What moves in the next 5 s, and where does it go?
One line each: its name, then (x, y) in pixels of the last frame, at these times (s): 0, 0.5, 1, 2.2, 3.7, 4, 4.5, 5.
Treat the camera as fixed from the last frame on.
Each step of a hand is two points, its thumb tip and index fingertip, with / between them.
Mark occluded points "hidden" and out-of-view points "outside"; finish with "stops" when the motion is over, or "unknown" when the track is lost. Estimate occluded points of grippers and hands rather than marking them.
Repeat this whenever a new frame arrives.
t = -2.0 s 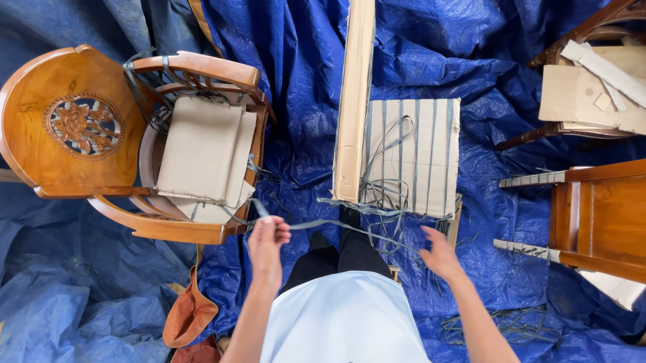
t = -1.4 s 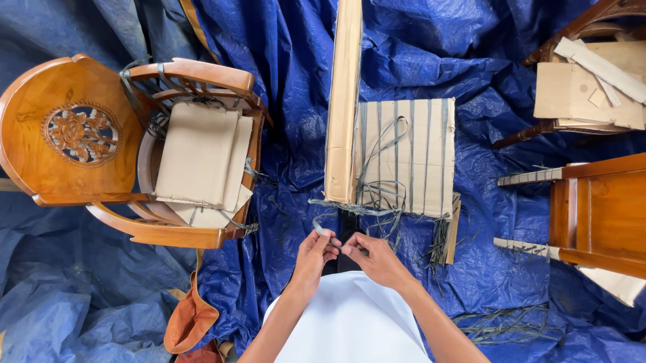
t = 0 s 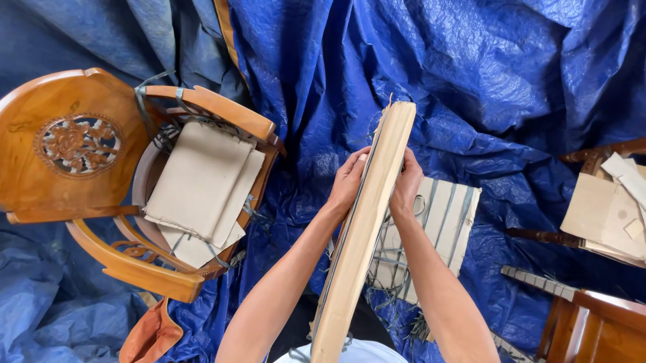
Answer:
grey-blue plastic tying strap: (369, 153) (369, 145) (364, 162) (383, 214) (392, 198) (388, 207) (376, 232) (360, 285)
left hand: (364, 156)/(374, 150) (377, 150)/(380, 130) (366, 153)/(368, 148) (340, 239)/(341, 232) (329, 236)/(328, 232) (331, 228)/(332, 224) (335, 260)/(333, 256) (333, 269)/(333, 268)
right hand: (390, 157)/(393, 145) (382, 156)/(382, 144) (387, 162)/(384, 150) (382, 247)/(381, 236) (389, 248)/(386, 244) (381, 256)/(378, 252) (368, 279)/(365, 276) (354, 300)/(355, 299)

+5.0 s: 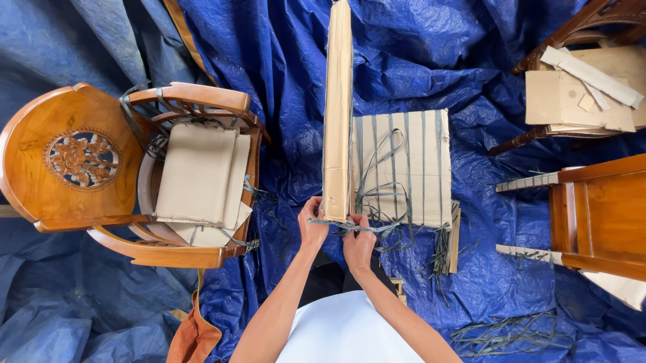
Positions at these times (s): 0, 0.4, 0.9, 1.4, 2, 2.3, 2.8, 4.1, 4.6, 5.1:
grey-blue plastic tying strap: (350, 207) (344, 226) (342, 227) (339, 233) (337, 234) (334, 235) (331, 242) (324, 231) stops
left hand: (323, 201)/(325, 203) (323, 204)/(325, 207) (328, 215)/(328, 214) (331, 223)/(331, 226) (328, 232)/(330, 233) (329, 236)/(331, 236) (334, 243)/(338, 246) (320, 234)/(324, 230) (309, 221)/(311, 214) (300, 232)/(298, 220)
right hand: (348, 219)/(350, 219) (349, 227)/(348, 227) (344, 227)/(346, 225) (347, 233)/(346, 225) (342, 236)/(340, 230) (342, 239)/(341, 233) (337, 242)/(335, 236) (335, 240)/(334, 236) (336, 237)/(336, 235) (337, 243)/(334, 237)

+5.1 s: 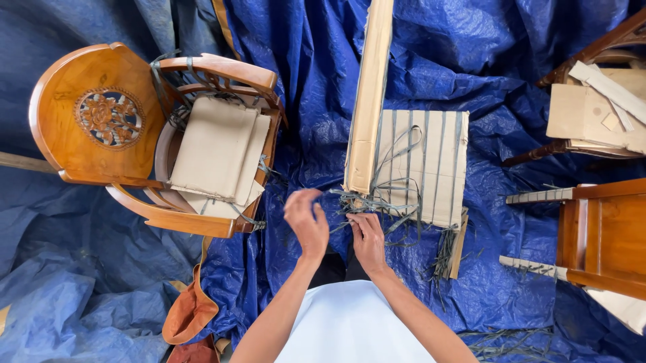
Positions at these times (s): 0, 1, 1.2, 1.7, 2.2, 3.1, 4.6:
grey-blue plastic tying strap: (341, 207) (353, 212) (356, 214) (355, 212) (358, 212) (353, 209) (351, 207)
left hand: (318, 206)/(318, 193) (355, 208)/(355, 211) (347, 210)/(359, 207) (350, 205)/(353, 207) (352, 205)/(347, 209) (338, 201)/(338, 201) (344, 209)/(340, 198)
right hand: (352, 222)/(350, 216) (355, 225)/(357, 220) (355, 224)/(357, 220) (353, 223)/(354, 219) (362, 220)/(364, 215) stops

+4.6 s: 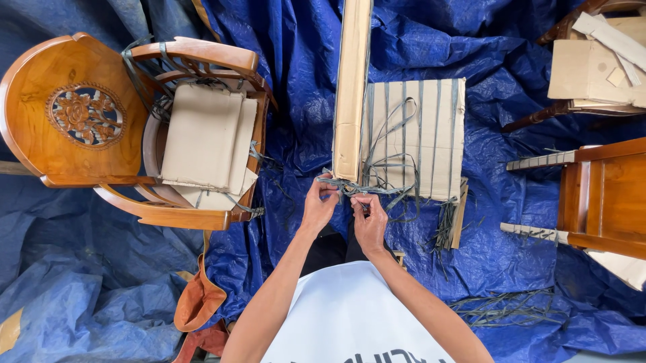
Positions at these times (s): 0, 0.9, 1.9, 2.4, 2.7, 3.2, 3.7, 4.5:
grey-blue plastic tying strap: (344, 192) (344, 191) (336, 187) (328, 178) (327, 177) (328, 172) (334, 190) (345, 196)
left hand: (337, 193)/(333, 183) (333, 175)/(335, 172) (331, 176)/(334, 180) (320, 170)/(323, 172) (325, 170)/(327, 173) (322, 175)/(322, 179) (314, 175)/(322, 174) (335, 176)/(340, 185)

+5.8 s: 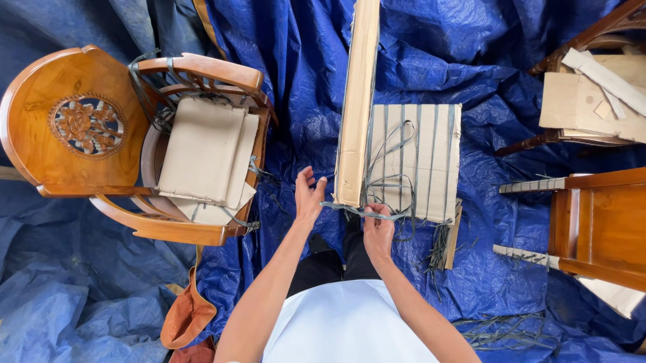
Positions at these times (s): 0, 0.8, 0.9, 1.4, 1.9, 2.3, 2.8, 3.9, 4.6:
grey-blue plastic tying strap: (367, 197) (386, 98) (377, 55) (346, 20) (365, 73) (365, 85) (357, 79) (354, 129) (355, 180)
left hand: (325, 179)/(310, 167) (331, 31)/(328, 19) (340, 19)/(333, 0) (343, 18)/(346, 19) (340, 58)/(337, 63) (339, 68)/(339, 67) (333, 81)/(330, 79) (327, 150)/(326, 146) (329, 190)/(331, 189)
right hand: (366, 207)/(366, 209) (400, 90)/(402, 95) (391, 62)/(390, 65) (347, 18)/(346, 23) (363, 66)/(364, 71) (370, 71)/(368, 76) (368, 88)/(366, 90) (357, 148)/(355, 154) (356, 186)/(357, 189)

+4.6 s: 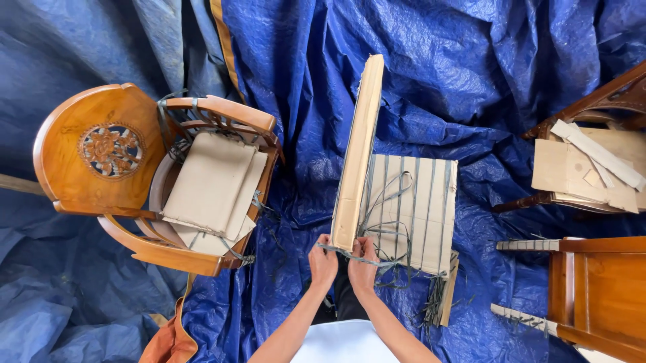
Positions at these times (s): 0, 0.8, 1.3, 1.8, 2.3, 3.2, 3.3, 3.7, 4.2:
grey-blue plastic tying strap: (357, 234) (345, 258) (342, 259) (343, 259) (343, 259) (339, 259) (334, 258) (338, 271) (339, 268)
left hand: (331, 242)/(333, 241) (337, 246)/(337, 241) (335, 251)/(339, 251) (336, 248)/(339, 252) (339, 252)/(342, 252) (343, 258)/(345, 261) (345, 262)/(348, 259) (345, 254)/(347, 259) (340, 254)/(342, 257)
right hand: (357, 241)/(358, 243) (342, 266)/(343, 266) (342, 265)/(343, 269) (344, 266)/(346, 269) (345, 267)/(345, 269) (341, 269)/(345, 268) (332, 266)/(329, 260) (342, 268)/(348, 257) (347, 264)/(341, 249)

